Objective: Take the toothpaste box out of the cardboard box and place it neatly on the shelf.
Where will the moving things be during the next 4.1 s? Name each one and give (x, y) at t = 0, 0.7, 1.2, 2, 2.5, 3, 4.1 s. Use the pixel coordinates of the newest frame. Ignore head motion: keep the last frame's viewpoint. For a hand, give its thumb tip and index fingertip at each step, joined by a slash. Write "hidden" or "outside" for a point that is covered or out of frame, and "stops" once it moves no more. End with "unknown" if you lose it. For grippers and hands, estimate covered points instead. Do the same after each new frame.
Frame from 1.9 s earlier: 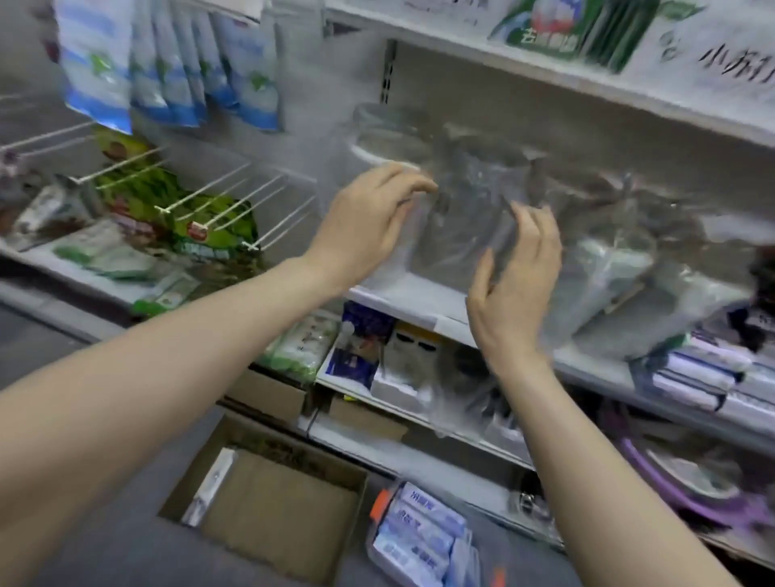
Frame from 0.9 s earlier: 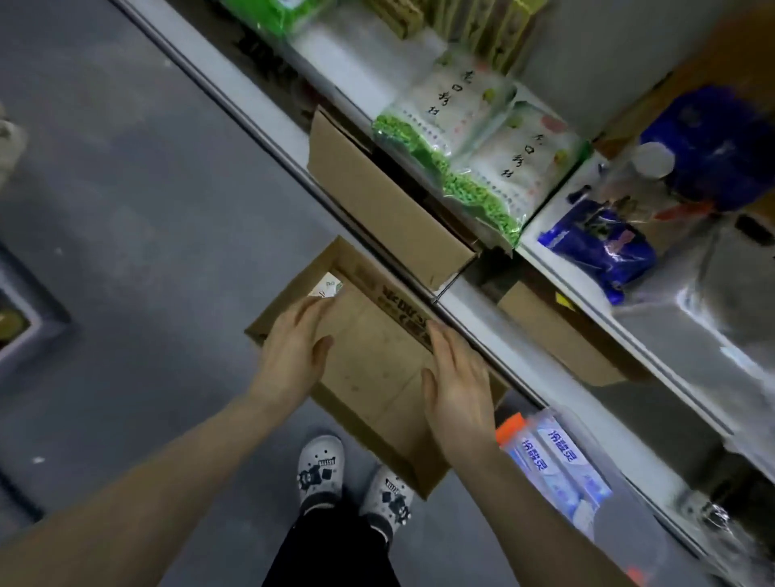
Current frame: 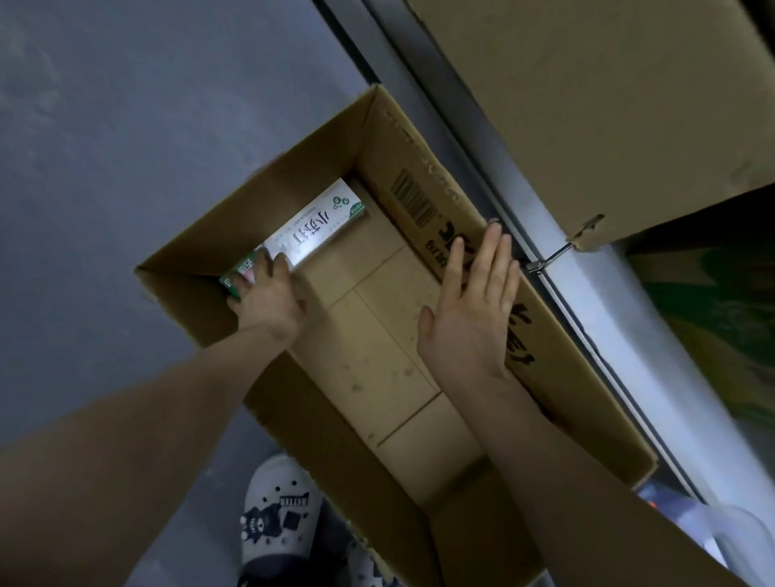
white and green toothpaste box: (293, 240) (339, 246) (338, 260) (535, 441) hidden hidden hidden
left hand: (302, 301)/(280, 252) (357, 303)/(312, 258) (340, 296)/(307, 272) outside/(395, 465) unknown
right hand: (433, 305)/(469, 241) (427, 307)/(460, 241) (434, 312)/(465, 247) (454, 553)/(527, 447) unknown

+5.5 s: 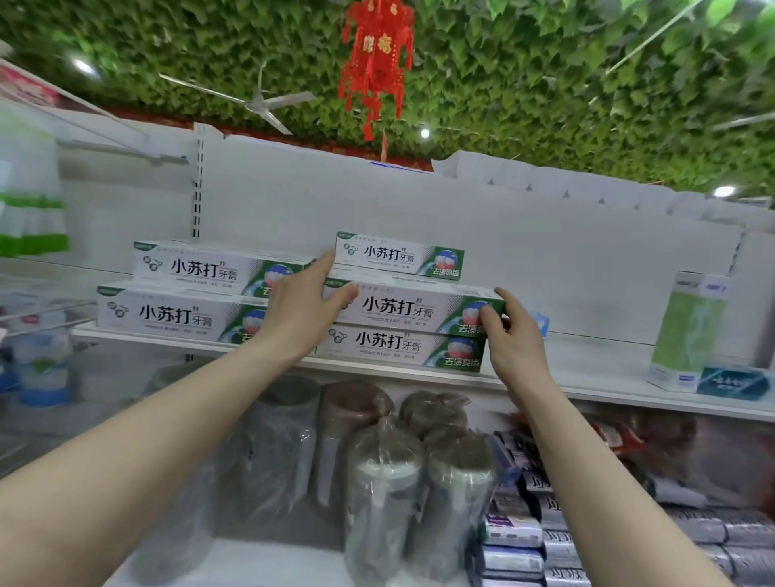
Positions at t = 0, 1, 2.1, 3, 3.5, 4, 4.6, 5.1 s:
white and green toothpaste box: (412, 309) (414, 271) (183, 276) (198, 273) stops
left hand: (356, 284)/(340, 250) (360, 245)/(335, 210) (123, 254)/(115, 221) (129, 256)/(128, 229) (203, 263)/(221, 230) (346, 232)/(339, 219) (361, 233)/(346, 243) (358, 231)/(336, 232)
right hand: (484, 304)/(491, 284) (487, 272)/(490, 264) (272, 279)/(287, 255) (272, 282)/(296, 262) (312, 267)/(322, 223) (464, 251)/(467, 235) (443, 256)/(445, 265) (456, 238)/(476, 228)

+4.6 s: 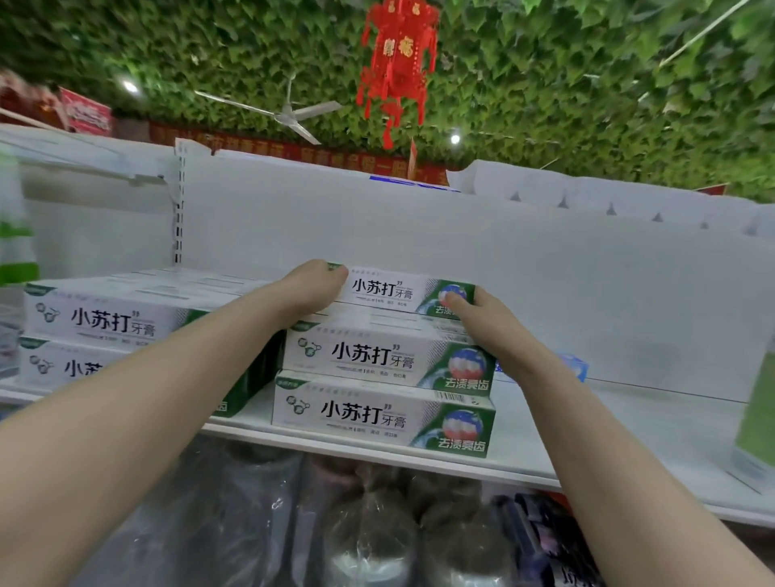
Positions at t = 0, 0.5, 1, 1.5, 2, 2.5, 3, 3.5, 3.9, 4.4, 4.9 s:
left hand: (344, 266)/(330, 275) (336, 265)/(316, 263) (350, 270)/(346, 288) (339, 277)/(331, 291) (333, 283)/(320, 280) (319, 305)/(311, 266) (322, 315)/(300, 264) (322, 321)/(304, 278) (323, 323)/(313, 299) (309, 381)/(322, 351) (305, 404)/(316, 362)
right hand: (445, 296)/(449, 304) (460, 274)/(490, 258) (467, 300)/(482, 288) (464, 289)/(463, 298) (481, 290)/(497, 278) (484, 333)/(510, 293) (477, 348)/(516, 296) (493, 341)/(503, 317) (476, 342)/(478, 327) (415, 409)/(433, 381) (405, 431)/(432, 381)

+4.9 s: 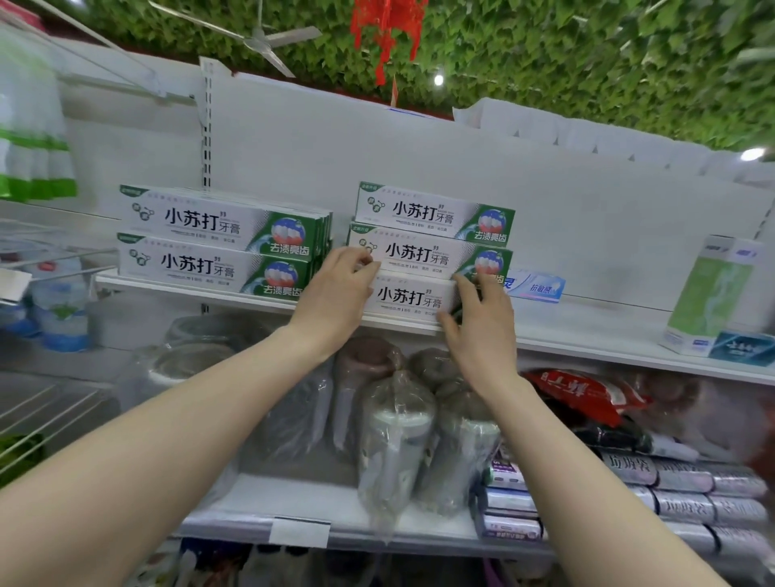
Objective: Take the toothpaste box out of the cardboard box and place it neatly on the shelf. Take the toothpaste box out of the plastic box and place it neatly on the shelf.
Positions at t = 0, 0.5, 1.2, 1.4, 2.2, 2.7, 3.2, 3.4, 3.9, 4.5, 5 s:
left hand: (367, 289)/(373, 258) (354, 385)/(368, 358) outside outside outside outside outside outside outside outside outside/(424, 585)
right hand: (442, 309)/(462, 274) (425, 414)/(439, 374) outside outside outside outside outside outside outside outside outside

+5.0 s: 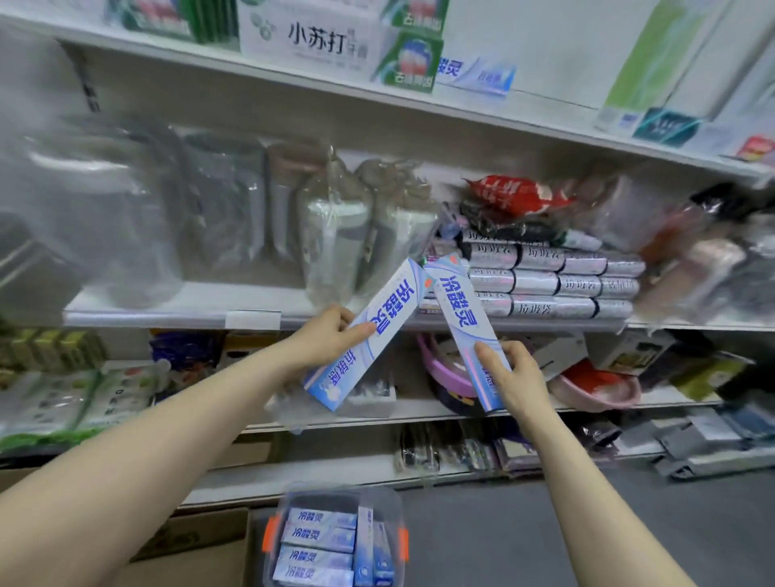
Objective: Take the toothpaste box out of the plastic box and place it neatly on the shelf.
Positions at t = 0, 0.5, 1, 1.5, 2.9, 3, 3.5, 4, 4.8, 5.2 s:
blue and white toothpaste box: (467, 329) (543, 192) (553, 88) (505, 85) (534, 60) (534, 60) hidden hidden hidden hidden
blue and white toothpaste box: (368, 334) (416, 208) (468, 163) (489, 159) (574, 60) (571, 70) (550, 85) (521, 81) (499, 72) (488, 71)
left hand: (375, 325)/(359, 328) (422, 197)/(397, 201) (474, 155)/(451, 148) (488, 160)/(469, 143) (566, 55)/(542, 60) (557, 60)/(532, 48) (507, 96)/(507, 54) (490, 101)/(492, 77) (510, 75)/(486, 96) (489, 75)/(462, 98)
right hand: (478, 347)/(485, 358) (548, 220)/(554, 238) (567, 84)/(592, 100) (537, 70)/(536, 66) (560, 137)/(547, 138) (569, 135)/(555, 140) (583, 88)/(578, 88) (569, 89)/(584, 60) (554, 86)/(541, 86) (529, 93)/(505, 82)

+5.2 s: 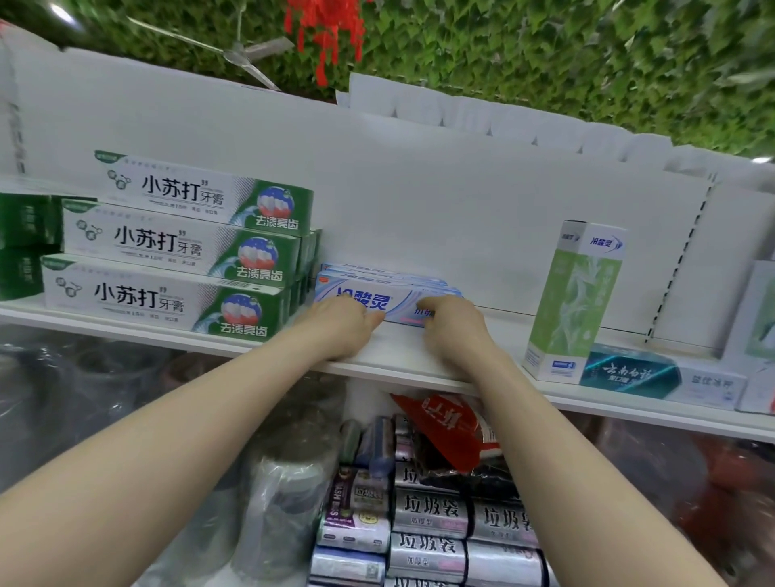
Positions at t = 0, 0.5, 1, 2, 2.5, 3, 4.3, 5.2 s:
left hand: (377, 309)/(358, 327) (377, 299)/(364, 272) (361, 306)/(370, 270) (376, 305)/(380, 276) (274, 492)/(295, 469) outside outside outside
right hand: (438, 323)/(416, 308) (458, 303)/(462, 273) (441, 306)/(448, 305) (437, 323)/(430, 306) (345, 518)/(337, 478) outside outside outside

